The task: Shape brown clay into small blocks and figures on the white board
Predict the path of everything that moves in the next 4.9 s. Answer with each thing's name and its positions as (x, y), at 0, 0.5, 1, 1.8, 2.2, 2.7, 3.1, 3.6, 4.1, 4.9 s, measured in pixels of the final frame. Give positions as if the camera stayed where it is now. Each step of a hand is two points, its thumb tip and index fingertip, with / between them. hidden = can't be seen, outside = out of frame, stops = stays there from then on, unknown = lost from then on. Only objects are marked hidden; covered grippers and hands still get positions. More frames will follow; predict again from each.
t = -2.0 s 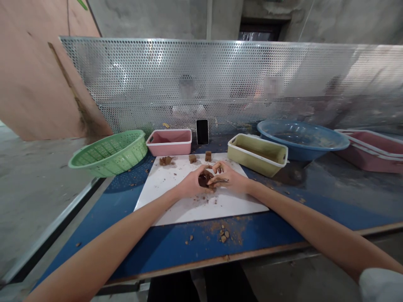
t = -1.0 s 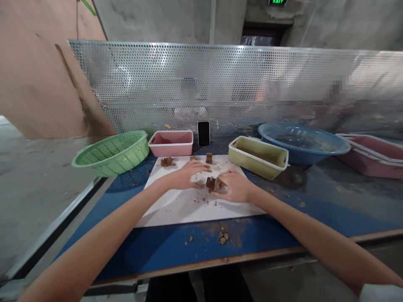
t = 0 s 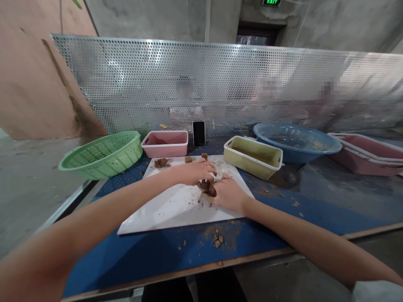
brown clay figure: (208, 187) (207, 186) (208, 181) (185, 184) stops
left hand: (201, 187)/(210, 188) (201, 187)/(210, 186) (202, 184)/(210, 180) (194, 192)/(187, 185) (190, 188)/(187, 178) (189, 188)/(187, 180) (190, 188)/(187, 176) stops
right hand: (204, 194)/(212, 197) (206, 193)/(211, 194) (208, 188)/(213, 188) (189, 181)/(192, 179) (188, 182)/(190, 179) (187, 181)/(191, 182) (187, 179)/(188, 181) (185, 179)/(187, 179) (192, 179)/(190, 175) (194, 180)/(187, 179)

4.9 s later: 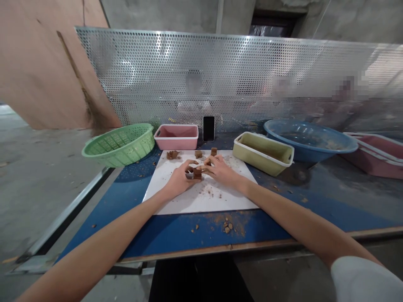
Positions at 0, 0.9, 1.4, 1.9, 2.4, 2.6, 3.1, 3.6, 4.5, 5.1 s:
right hand: (204, 171)/(198, 170) (212, 164)/(206, 160) (250, 139)/(256, 146) (248, 139)/(254, 146) (204, 179)/(196, 167) (205, 175)/(199, 168) (204, 184)/(195, 175) (209, 181)/(200, 175) (204, 179)/(200, 180) (205, 176)/(204, 179)

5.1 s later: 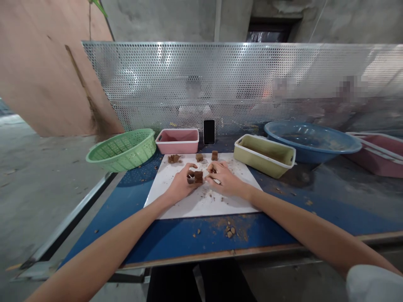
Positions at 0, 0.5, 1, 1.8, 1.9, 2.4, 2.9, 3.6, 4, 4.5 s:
left hand: (203, 183)/(197, 169) (203, 183)/(197, 169) (202, 183)/(197, 166) (201, 196)/(204, 169) (201, 196)/(204, 170) (202, 184)/(199, 167) (201, 182)/(198, 169) (203, 181)/(200, 172) (198, 178)/(198, 171) (197, 177)/(199, 170)
right hand: (206, 179)/(205, 183) (207, 178)/(205, 181) (211, 173)/(204, 167) (206, 185)/(200, 179) (205, 188)/(199, 179) (211, 168)/(207, 166) (209, 173)/(203, 174) (208, 176)/(202, 175) (205, 180)/(199, 175) (204, 176)/(200, 176)

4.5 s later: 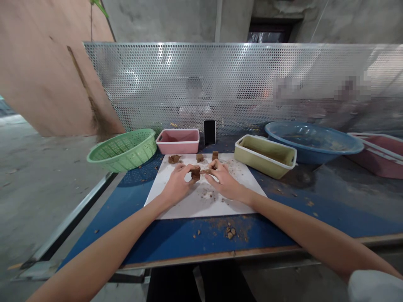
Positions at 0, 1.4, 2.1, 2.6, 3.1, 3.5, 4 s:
right hand: (204, 176)/(200, 177) (203, 177)/(200, 178) (208, 176)/(198, 169) (210, 174)/(200, 170) (211, 174)/(201, 172) (214, 173)/(201, 171) (215, 176)/(202, 174)

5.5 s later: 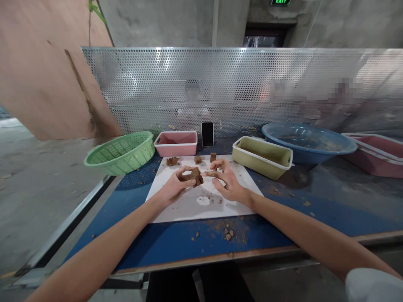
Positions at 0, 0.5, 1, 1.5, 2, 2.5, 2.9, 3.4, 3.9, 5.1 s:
left hand: (197, 181)/(196, 170) (204, 188)/(200, 175) (203, 184)/(200, 173) (200, 183)/(200, 173) (199, 182)/(200, 174) (197, 184)/(199, 168) (198, 185)/(202, 169) (200, 187)/(202, 169) stops
right hand: (212, 179)/(200, 175) (209, 181)/(200, 180) (205, 179)/(197, 180) (202, 182)/(195, 181) (203, 180)/(196, 180) (202, 182)/(202, 172) stops

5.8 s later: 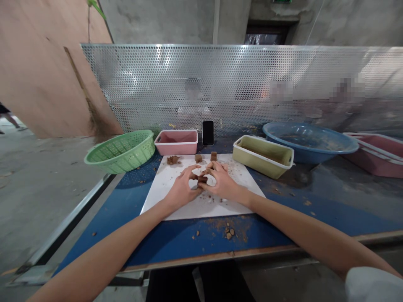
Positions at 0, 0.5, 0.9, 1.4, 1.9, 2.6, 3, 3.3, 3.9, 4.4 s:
right hand: (200, 183)/(202, 178) (202, 180)/(203, 178) (202, 180)/(202, 178) (202, 179)/(203, 177) (203, 177)/(203, 176) (203, 178)/(202, 177) (208, 181)/(200, 178) stops

